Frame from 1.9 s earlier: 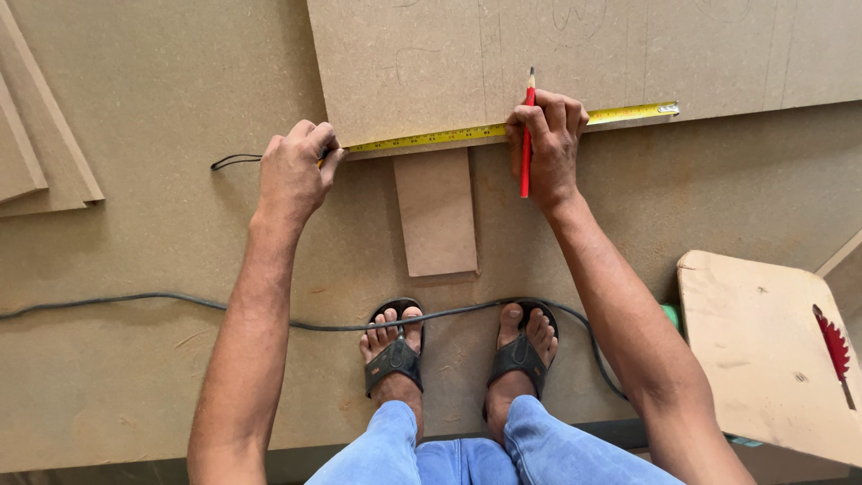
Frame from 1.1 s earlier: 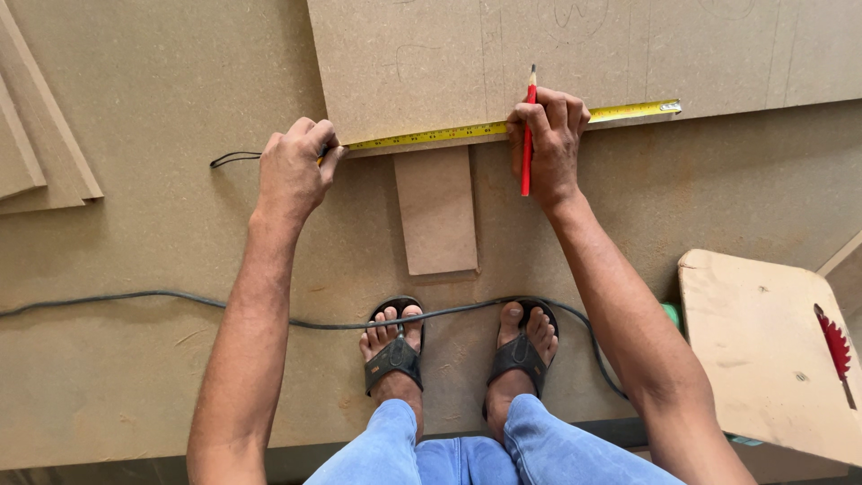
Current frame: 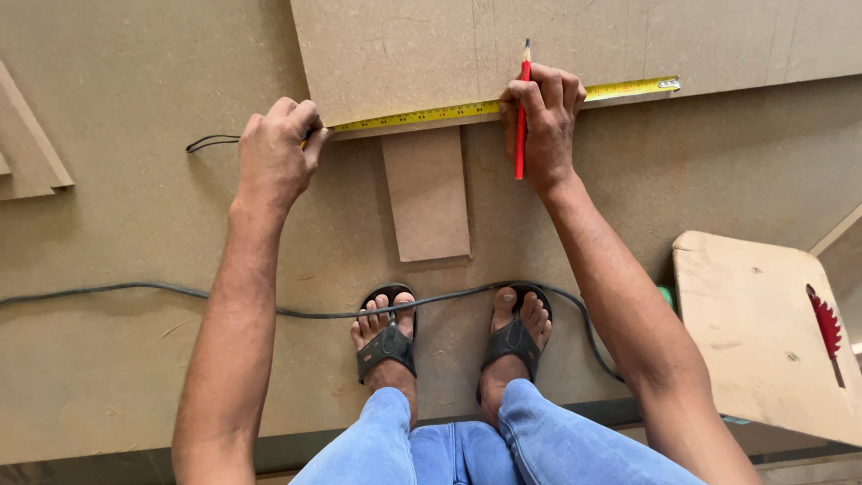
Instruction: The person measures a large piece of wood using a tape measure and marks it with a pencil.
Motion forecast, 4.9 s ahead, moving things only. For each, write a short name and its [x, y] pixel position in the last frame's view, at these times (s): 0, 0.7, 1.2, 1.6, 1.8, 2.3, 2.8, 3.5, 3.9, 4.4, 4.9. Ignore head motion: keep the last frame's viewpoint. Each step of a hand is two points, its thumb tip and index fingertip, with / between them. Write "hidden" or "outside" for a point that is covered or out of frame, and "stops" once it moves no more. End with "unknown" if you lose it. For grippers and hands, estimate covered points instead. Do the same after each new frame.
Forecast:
red pencil: [523, 112] [525, 114] [526, 114] [533, 126] [518, 147] [540, 122] [546, 131] [535, 129] stops
right hand: [507, 101]/[508, 95] [507, 103]/[510, 99] [508, 102]/[511, 99] [510, 113]/[505, 93] [504, 134]/[495, 110] [499, 123]/[490, 121] [502, 127]/[497, 119] [493, 125]/[484, 120] stops

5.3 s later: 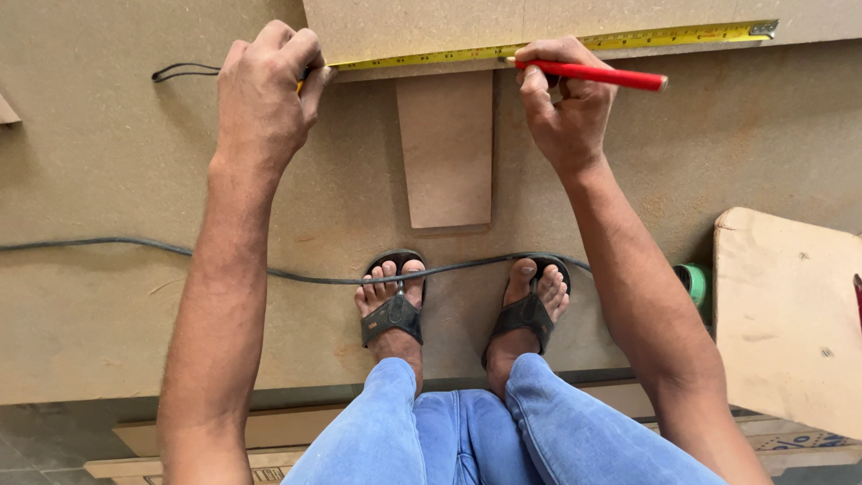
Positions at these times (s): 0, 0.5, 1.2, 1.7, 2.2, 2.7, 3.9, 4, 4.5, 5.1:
yellow tape measure: [482, 53] [486, 51] outside outside outside outside outside outside outside outside
red pencil: [587, 71] [659, 57] outside outside outside outside outside outside outside outside
left hand: [324, 69]/[314, 66] [326, 61]/[309, 55] outside outside outside outside outside stops
right hand: [534, 66]/[521, 62] [590, 63]/[577, 60] outside outside outside outside outside outside outside outside

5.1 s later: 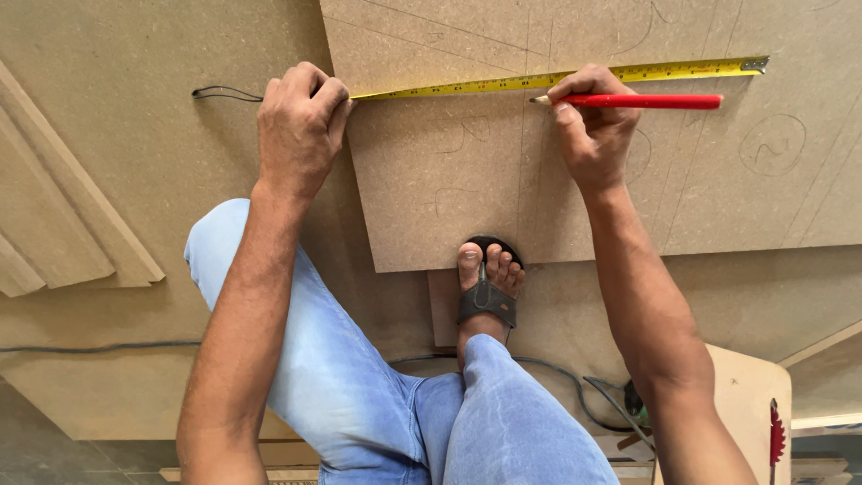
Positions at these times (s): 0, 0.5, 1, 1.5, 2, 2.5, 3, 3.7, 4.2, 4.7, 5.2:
red pencil: [629, 101] [616, 111] [602, 114] [581, 122] stops
right hand: [564, 103]/[557, 101] [556, 110]/[551, 103] [547, 112]/[541, 103] [535, 110]/[526, 100] stops

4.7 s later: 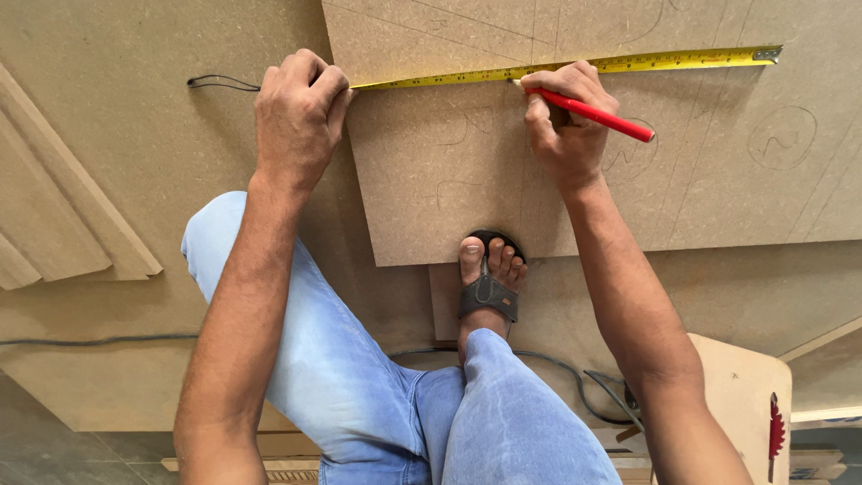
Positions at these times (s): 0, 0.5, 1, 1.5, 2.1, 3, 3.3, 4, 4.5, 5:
yellow tape measure: [498, 74] [497, 71] [499, 72] [463, 42] [505, 122] [572, 240] [606, 254] stops
red pencil: [586, 109] [587, 108] [608, 101] [675, 205] outside [720, 269] [726, 274] [717, 267] [718, 260] [714, 258]
left hand: [351, 86]/[341, 91] [350, 84]/[339, 89] [345, 84]/[334, 85] [327, 87]/[316, 81] [411, 134]/[398, 132] [336, 238]/[330, 233] [532, 271]/[534, 255] [558, 242]/[556, 241] [583, 257]/[582, 256] [583, 255]/[578, 256]
right hand: [541, 95]/[527, 86] [541, 93]/[528, 86] [553, 96]/[542, 89] [620, 183]/[615, 172] outside/[856, 270] [698, 244]/[699, 245] [704, 246]/[710, 248] [696, 243]/[699, 243] stops

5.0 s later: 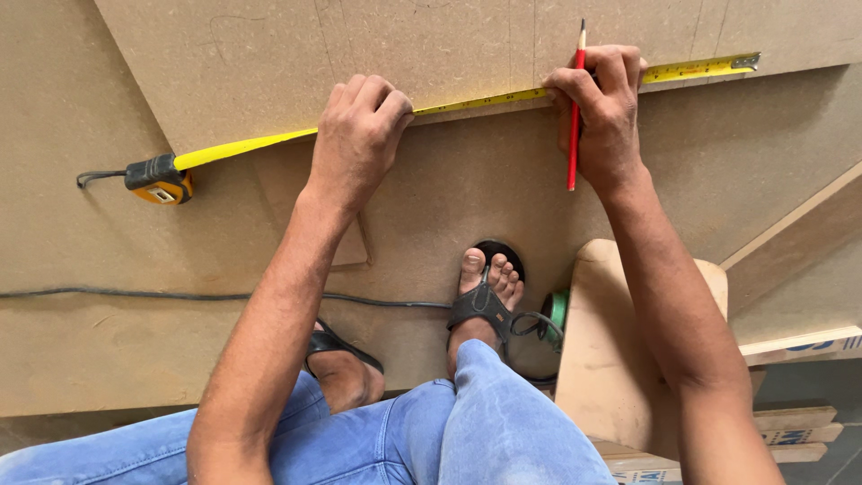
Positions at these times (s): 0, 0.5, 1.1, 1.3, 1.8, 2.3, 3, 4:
red pencil: [575, 108] [575, 107] [575, 106] [576, 107] [575, 106] [575, 134] [567, 129] [570, 127]
right hand: [556, 87]/[552, 87] [554, 87]/[552, 86] [552, 85]/[551, 87] [551, 85]/[550, 86] [549, 84]/[550, 80] [524, 121]/[518, 113] [520, 118]/[509, 109] [524, 119]/[509, 114]

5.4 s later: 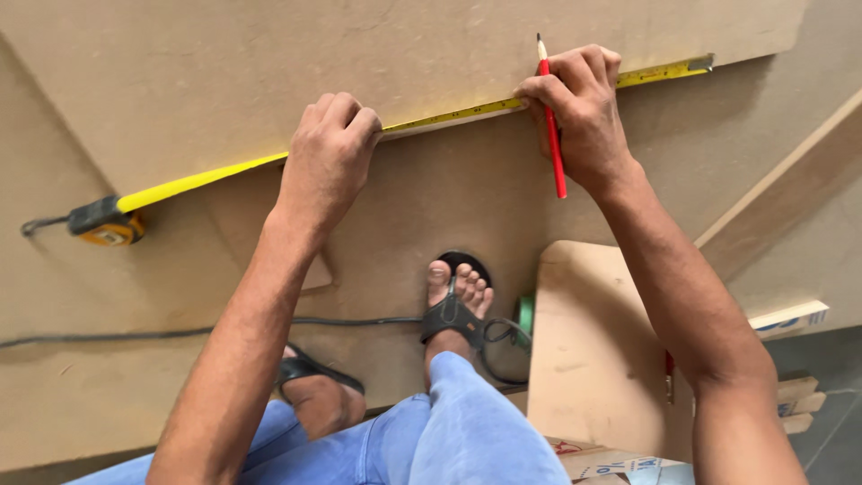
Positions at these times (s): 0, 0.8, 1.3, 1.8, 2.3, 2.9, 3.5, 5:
yellow tape measure: [404, 128] [515, 103] stops
red pencil: [551, 119] [653, 87] [646, 88] [649, 89] [648, 89] [678, 95] [673, 103] [672, 99]
left hand: [375, 132]/[372, 132] [500, 108]/[495, 105] [503, 108]/[501, 101] [502, 107]/[497, 104] [503, 107]/[498, 105] [502, 105]/[499, 108] [502, 98]/[500, 103] [502, 96]/[497, 101]
right hand: [527, 99]/[526, 95] [613, 72]/[628, 65] [616, 69]/[627, 66] [614, 68]/[627, 69] [611, 69]/[626, 69] [651, 65]/[643, 47] [619, 96]/[608, 89] [618, 93]/[608, 87]

